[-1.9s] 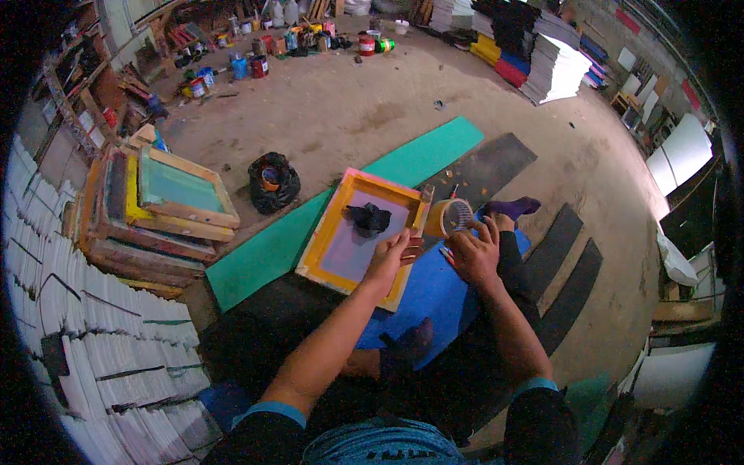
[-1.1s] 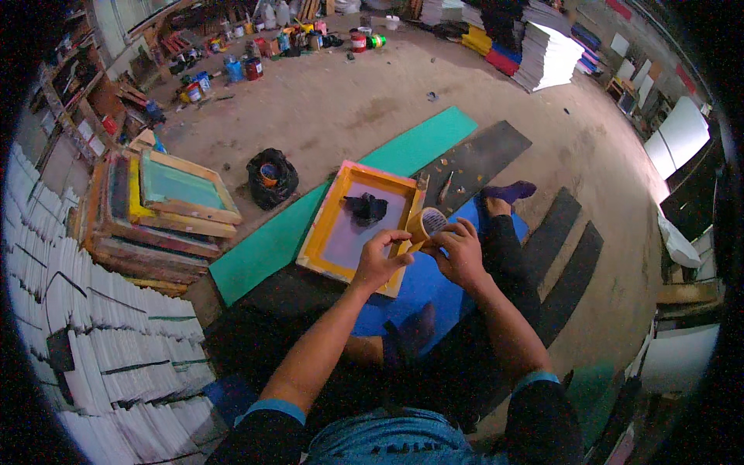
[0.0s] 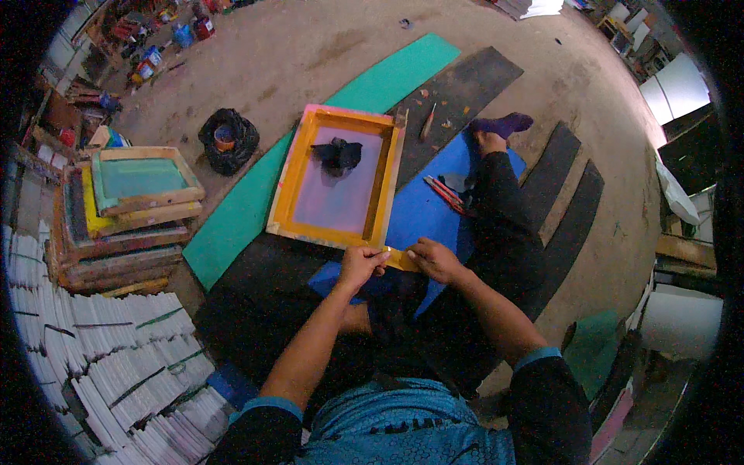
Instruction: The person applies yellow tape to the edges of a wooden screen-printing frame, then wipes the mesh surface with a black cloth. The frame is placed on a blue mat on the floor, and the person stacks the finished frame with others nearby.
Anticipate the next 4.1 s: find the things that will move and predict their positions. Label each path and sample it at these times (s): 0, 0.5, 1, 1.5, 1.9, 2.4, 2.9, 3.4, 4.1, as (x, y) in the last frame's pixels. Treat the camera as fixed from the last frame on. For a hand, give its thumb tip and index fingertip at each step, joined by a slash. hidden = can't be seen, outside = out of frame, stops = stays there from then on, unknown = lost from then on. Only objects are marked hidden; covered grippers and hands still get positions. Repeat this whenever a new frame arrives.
red utility knife: (444, 194) (444, 194) (444, 194) (440, 194) (433, 222) (396, 273) (401, 265) (441, 211) (448, 225)
left hand: (388, 253)/(385, 260) (382, 264)/(381, 268) (376, 266)/(374, 269) (373, 269)/(373, 271) (373, 269)/(374, 269) (374, 267)/(373, 266) (356, 259)/(355, 259) (365, 261)/(360, 253) (374, 258)/(368, 250)
right hand: (413, 254)/(411, 253) (411, 264)/(409, 260) (430, 206)/(438, 193) (444, 203)/(453, 195) (436, 237)/(440, 219) (407, 290)/(400, 272) (407, 278)/(406, 265) (439, 224)/(446, 214) (383, 252)/(384, 247)

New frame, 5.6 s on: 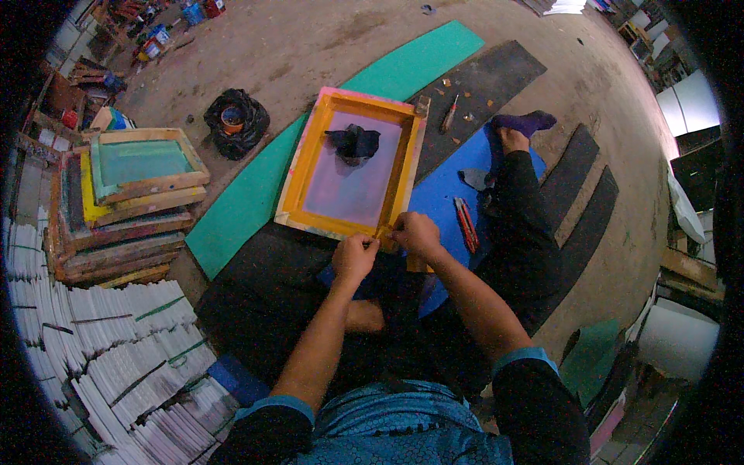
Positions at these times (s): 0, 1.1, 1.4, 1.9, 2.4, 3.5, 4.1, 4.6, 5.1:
red utility knife: (466, 224) (466, 224) (466, 224) (453, 216) (439, 207) (379, 235) (462, 213) stops
left hand: (376, 240)/(371, 241) (372, 243)/(361, 241) (379, 242)/(361, 239) (381, 239)/(362, 240) (381, 237)/(363, 236) (376, 243)/(364, 243) (386, 252)/(377, 232) (367, 249)/(373, 228) (364, 245)/(368, 227)
right hand: (392, 236)/(400, 230) (390, 234)/(399, 222) (394, 232)/(404, 212) (441, 212)/(457, 199) (442, 218)/(444, 208) (397, 239)/(390, 228) (431, 219)/(426, 208) (393, 232)/(381, 223) (390, 236)/(383, 218)

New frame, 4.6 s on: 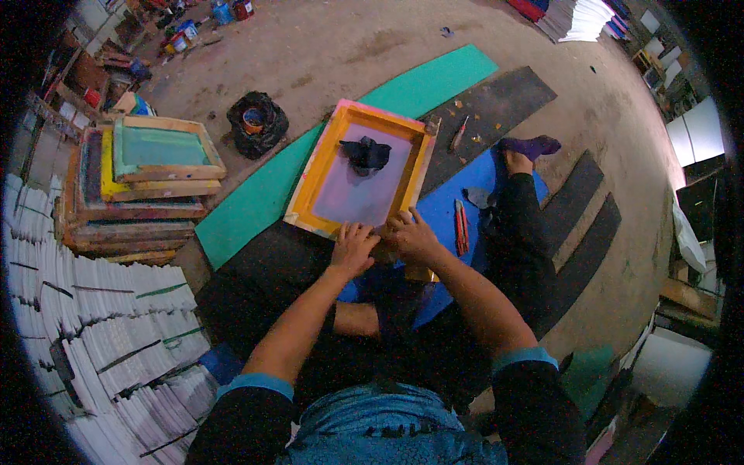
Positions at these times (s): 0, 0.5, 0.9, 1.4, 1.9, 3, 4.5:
yellow tape roll: (420, 273) (420, 273) (420, 273) (420, 273) (420, 273) (423, 271) (416, 251)
yellow-taped wooden screen frame: (362, 178) (362, 179) (362, 180) (364, 181) (361, 185) (347, 176) (348, 174)
left hand: (370, 257)/(377, 238) (367, 253)/(372, 237) (371, 257)/(370, 236) (310, 214)/(298, 213) (318, 255)/(324, 240) (375, 248)/(367, 230) (395, 239)/(396, 231)
right hand: (396, 244)/(385, 234) (392, 247)/(387, 229) (397, 245)/(398, 207) (401, 220)/(417, 216) (413, 196)/(415, 175) (432, 282)/(431, 263) (424, 251)/(424, 241)

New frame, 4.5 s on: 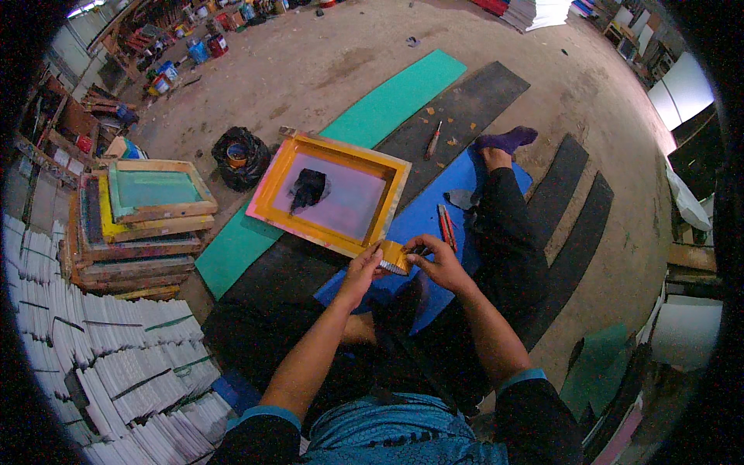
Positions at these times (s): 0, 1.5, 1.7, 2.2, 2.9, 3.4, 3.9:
yellow tape roll: (394, 258) (399, 269) (407, 259) (413, 259) (412, 278) (410, 276) (417, 274)
left hand: (381, 251)/(382, 243) (391, 255)/(386, 252) (390, 247)/(385, 247) (390, 253)/(386, 259) (384, 272)/(382, 273) stops
right hand: (411, 259)/(409, 249) (396, 258)/(400, 241) (409, 274)/(417, 239) (418, 273)/(417, 248) (414, 292)/(414, 267) (417, 266)/(422, 251) (451, 237)/(460, 228)

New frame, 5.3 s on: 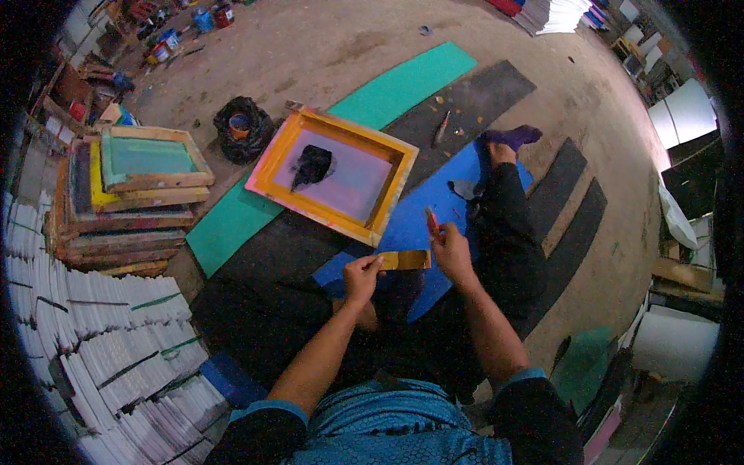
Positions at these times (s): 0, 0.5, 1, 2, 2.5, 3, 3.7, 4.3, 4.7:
red utility knife: (434, 224) (442, 216) (448, 229) stops
left hand: (380, 257)/(377, 256) (367, 250)/(366, 248) (373, 255)/(372, 245) (369, 234)/(364, 235) (365, 235)/(360, 235) (363, 238)/(358, 237) (361, 239)/(356, 236) (368, 239)/(356, 237) (365, 232)/(352, 237)
right hand: (432, 240)/(439, 228) (436, 228)/(443, 218) (383, 249)/(384, 243) (376, 225)/(382, 221) (375, 229)/(381, 221) (378, 229)/(381, 223) (376, 230)/(381, 221) (382, 227)/(397, 208) (397, 221)/(415, 207)

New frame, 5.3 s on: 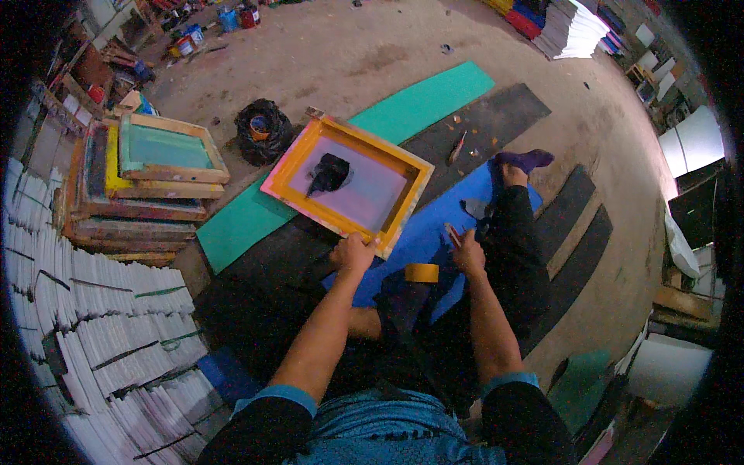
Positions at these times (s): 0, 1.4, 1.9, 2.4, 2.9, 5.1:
red utility knife: (453, 236) (390, 226) (456, 228) (454, 239) (454, 239) hidden
small dark gray scrap: (475, 208) (475, 208) (475, 208) (475, 208) (475, 208) (412, 217)
left hand: (376, 242)/(362, 245) (371, 248)/(363, 247) (372, 250)/(362, 247) (373, 261)/(373, 237) (365, 257)/(371, 240) (355, 253)/(353, 228)
right hand: (451, 248)/(462, 236) (398, 236)/(401, 228) (454, 236)/(463, 231) (391, 249)/(383, 234) (388, 244)/(382, 232) (428, 222)/(430, 219)

